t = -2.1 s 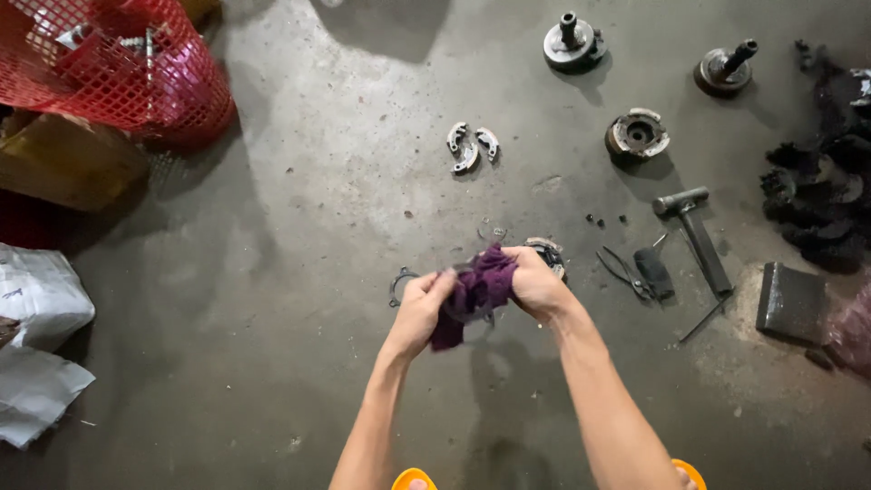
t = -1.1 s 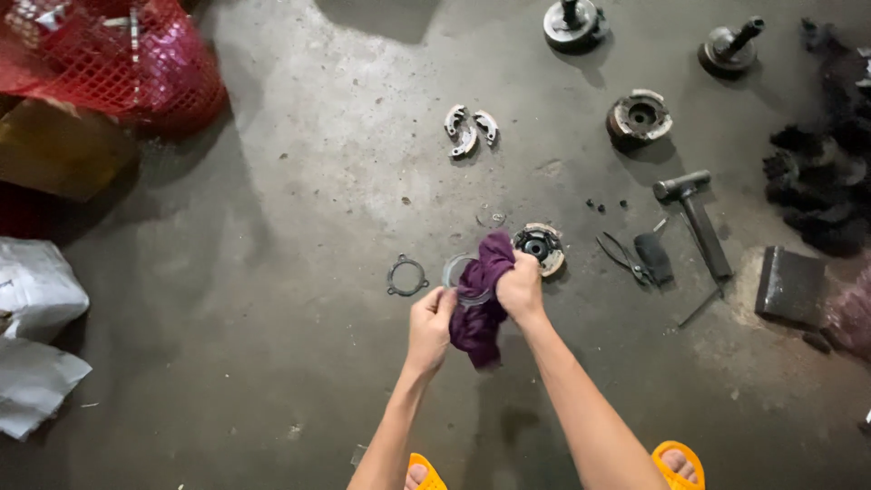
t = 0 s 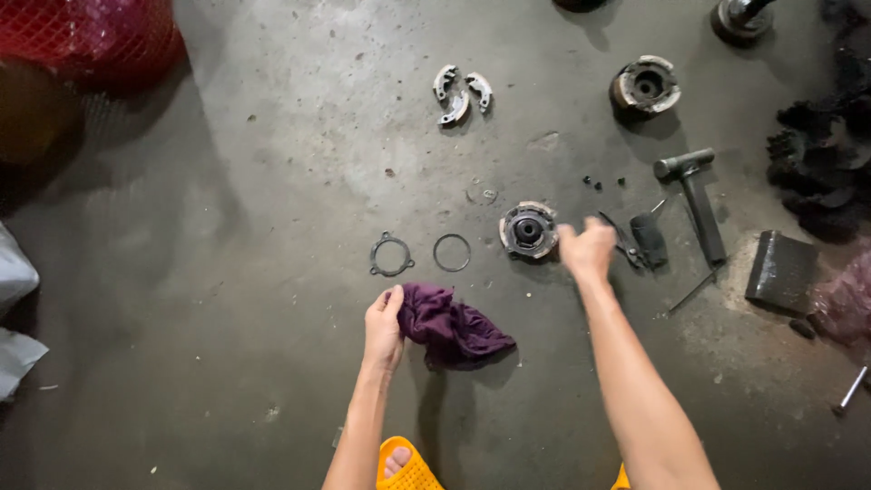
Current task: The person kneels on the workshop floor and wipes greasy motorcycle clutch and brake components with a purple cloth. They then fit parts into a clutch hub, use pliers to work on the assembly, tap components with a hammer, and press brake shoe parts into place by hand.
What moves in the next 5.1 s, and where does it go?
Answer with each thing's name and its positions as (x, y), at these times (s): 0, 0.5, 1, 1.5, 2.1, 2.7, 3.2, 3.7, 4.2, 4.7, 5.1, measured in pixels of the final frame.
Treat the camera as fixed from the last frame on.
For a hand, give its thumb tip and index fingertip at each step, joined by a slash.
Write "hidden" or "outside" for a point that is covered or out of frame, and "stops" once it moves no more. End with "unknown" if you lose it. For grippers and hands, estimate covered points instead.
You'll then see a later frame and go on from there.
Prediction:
purple cloth: (449, 327) (443, 323) (446, 333) (449, 351) (459, 351) (459, 300) (444, 321) (446, 313) (453, 304) stops
three-eared metal ring: hidden (518, 242) (523, 240) (536, 250) stops
thin plain metal ring: (452, 252) (452, 252) (452, 252) (456, 277) (451, 295) (452, 305) (452, 318) (446, 311) (439, 304) (430, 313) (423, 322)
left hand: (395, 288)/(409, 286) (396, 313)/(404, 280) (407, 323)/(416, 294) (389, 339)/(394, 304) (427, 299)/(434, 289) (423, 289)/(421, 287) (426, 284)/(429, 285) (424, 282)/(431, 281) (421, 275)/(431, 272) (438, 287)/(443, 280) (422, 289)/(422, 281)
right hand: (562, 227)/(589, 220) (527, 230)/(535, 221) (534, 226)/(540, 220) (466, 267)/(470, 264) (470, 295)/(470, 300) (490, 286)/(484, 278) (448, 301)/(448, 297) (449, 292)/(447, 278) (457, 271)/(456, 255) (459, 278)/(455, 264) (471, 271)/(470, 261)

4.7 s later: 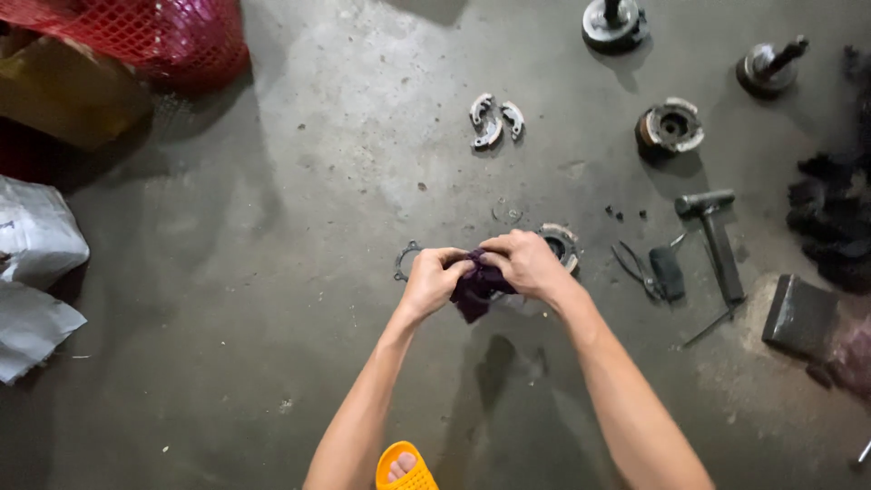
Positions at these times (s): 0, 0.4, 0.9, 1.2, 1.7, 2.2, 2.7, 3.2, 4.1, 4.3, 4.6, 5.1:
purple cloth: (476, 284) (473, 283) (462, 277) (463, 322) (456, 336) (434, 327) (465, 288) (489, 274) (486, 259) (494, 269) (499, 257) (494, 255)
three-eared metal ring: (412, 263) (412, 263) (412, 263) (412, 263) (412, 263) (460, 281) (453, 229) (475, 269) hidden hidden hidden hidden
thin plain metal ring: (473, 261) (468, 266) (459, 256) (485, 284) (516, 196) (530, 205) stops
left hand: (468, 263)/(472, 259) (451, 267)/(451, 261) (440, 263)/(443, 261) (446, 298)/(445, 294) (409, 342)/(416, 339) (388, 317)/(386, 304) (434, 241)/(442, 242) (460, 260)/(461, 266) (452, 229)/(469, 244) (472, 240)/(481, 250) (468, 240)/(483, 239) (450, 256)/(452, 240)
right hand: (486, 259)/(483, 248) (496, 256)/(495, 248) (487, 272)/(483, 278) (492, 289)/(488, 286) (471, 240)/(479, 234) (474, 278)/(480, 274) (472, 323)/(484, 289) (519, 262)/(508, 245) (520, 238)/(516, 231) (511, 243)/(508, 233) (535, 243)/(522, 230) (540, 241)/(536, 230)

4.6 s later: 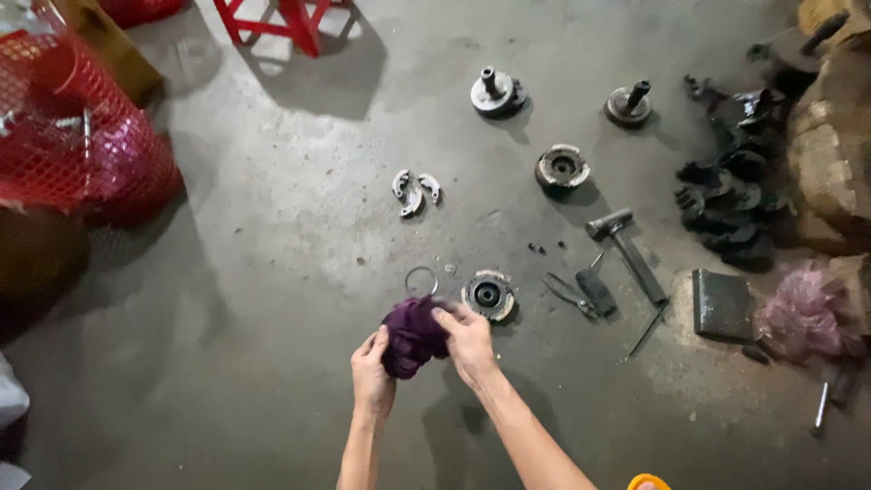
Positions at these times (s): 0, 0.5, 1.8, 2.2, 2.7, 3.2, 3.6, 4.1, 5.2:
purple cloth: (412, 335) (414, 333) (422, 363) (411, 352) (413, 360) (396, 345) (424, 346) (413, 361) (422, 365)
left hand: (381, 328)/(397, 322) (372, 346)/(375, 330) (394, 339)/(403, 351) (345, 339)/(361, 341) (370, 337)/(383, 348) (365, 335)/(377, 332) (401, 334)/(412, 328) (382, 334)/(394, 348) (398, 337)/(411, 346)
right hand: (437, 314)/(425, 306) (451, 308)/(446, 299) (419, 337)/(417, 340) (446, 315)/(439, 325) (415, 333)/(412, 341) (408, 329)/(401, 328) (430, 320)/(430, 321) (412, 329)/(414, 344) (417, 328)/(420, 336)

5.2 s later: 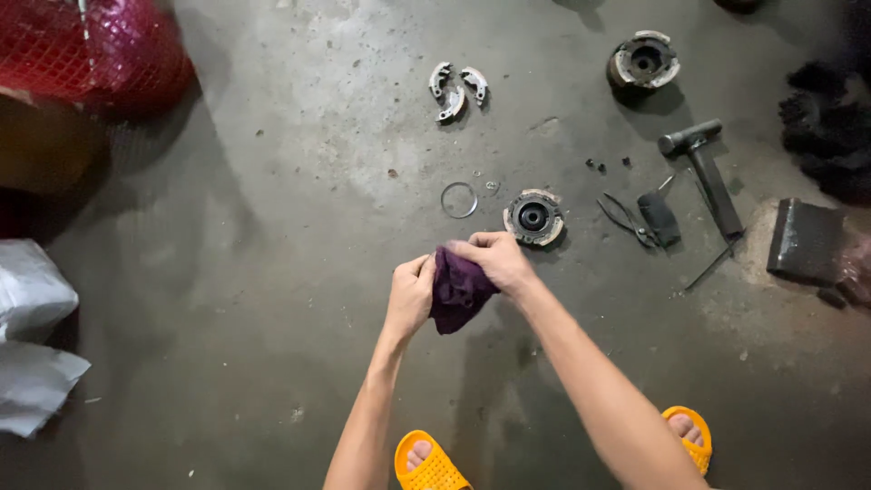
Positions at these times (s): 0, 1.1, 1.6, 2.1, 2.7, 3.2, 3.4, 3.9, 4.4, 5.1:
purple cloth: (459, 289) (438, 292) (471, 199) outside hidden hidden hidden hidden hidden hidden
metal pliers: (629, 222) (629, 222) (629, 222) (629, 222) (629, 222) (629, 222) (629, 222) (629, 222) (572, 232) (527, 196)
round clutch hub with shoes: (533, 218) (533, 218) (533, 218) (533, 218) (533, 218) (533, 218) (533, 218) (533, 218) (528, 257) (522, 253)
left hand: (435, 256)/(449, 266) (422, 325)/(415, 295) (444, 189)/(448, 179) (735, 196)/(742, 147) (521, 206)/(503, 197) (468, 242)/(465, 240) (501, 250)/(488, 226) (517, 245)/(504, 224) (515, 241)/(491, 235) (512, 238)/(491, 231)
right hand: (457, 246)/(459, 256) (470, 210)/(472, 215) (492, 188)/(496, 186) outside outside (569, 224)/(566, 224) (561, 237)/(566, 228) (667, 244)/(676, 239) (562, 232)/(559, 231) (521, 192)/(516, 187)

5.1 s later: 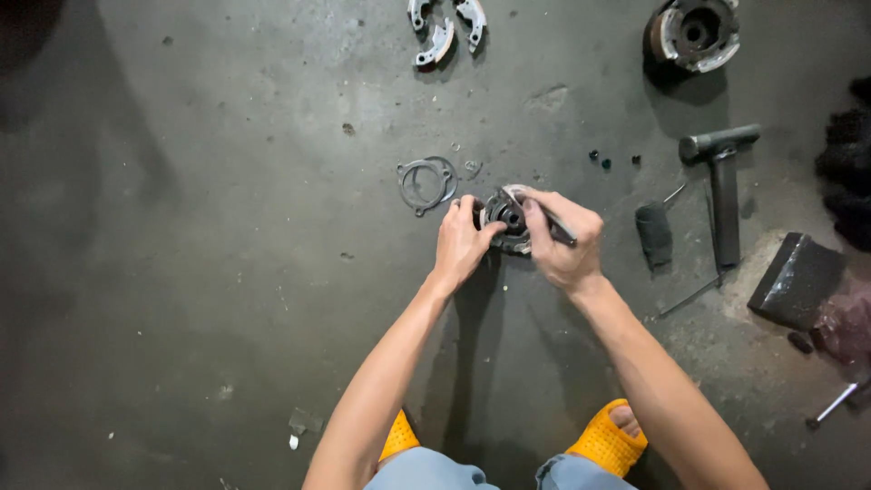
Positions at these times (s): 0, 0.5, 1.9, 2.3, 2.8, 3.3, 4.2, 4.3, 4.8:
three-eared metal ring: (423, 185) (423, 185) (423, 193) (389, 201) (382, 223) (382, 223) (382, 223) (382, 223) (400, 222)
thin plain metal ring: (435, 178) (435, 178) (433, 188) (432, 186) (508, 232) stops
metal pliers: (533, 215) (579, 204) (593, 250) stops
left hand: (502, 224)/(479, 207) (500, 227)/(474, 215) (409, 187)/(407, 168) (384, 183)/(374, 178) (476, 220)/(481, 217) (487, 228)/(476, 229) (484, 225)/(461, 226) (459, 215)/(443, 213) (395, 211)/(388, 197)
right hand: (528, 208)/(522, 196) (575, 197)/(566, 192) (443, 170)/(447, 165) (438, 173)/(447, 157) (526, 223)/(527, 190) (525, 226)/(529, 230) (528, 224)/(538, 216) (541, 213)/(553, 205) (532, 241)/(532, 229)

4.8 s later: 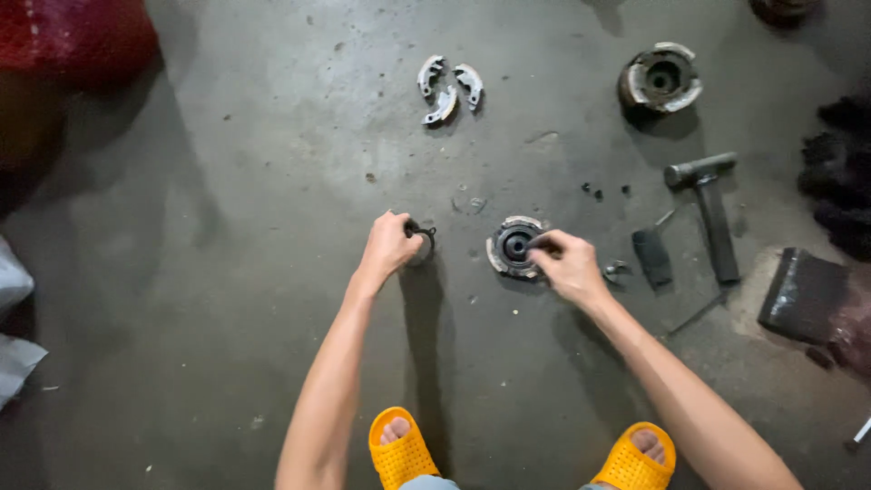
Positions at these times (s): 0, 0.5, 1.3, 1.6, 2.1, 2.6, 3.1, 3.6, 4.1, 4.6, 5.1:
three-eared metal ring: (415, 244) (516, 234) (507, 239) (507, 241) (510, 240) (510, 240) (510, 240) (510, 240) (510, 240) (510, 240) (508, 232)
metal pliers: (610, 271) (610, 271) (610, 271) (610, 271) (594, 268) (568, 241) (516, 237) (507, 250) (506, 242) (630, 264) (535, 293)
left hand: (412, 237)/(406, 225) (509, 271)/(524, 251) (487, 237)/(476, 227) (485, 239)/(473, 235) (445, 187)/(444, 180) (454, 185)/(448, 177) (473, 209)/(477, 200) (493, 237)/(490, 231) (494, 230)/(488, 222) (440, 241)/(439, 230) (504, 241)/(499, 249)
right hand: (532, 253)/(532, 244) (539, 239)/(535, 238) (528, 247)/(549, 242) (527, 246)/(539, 246) (612, 290)/(621, 286) (549, 247)/(541, 243) (515, 244)/(516, 251) (508, 260)/(516, 274) (509, 248)/(518, 268) (607, 269)/(595, 272) (534, 307)/(535, 326)

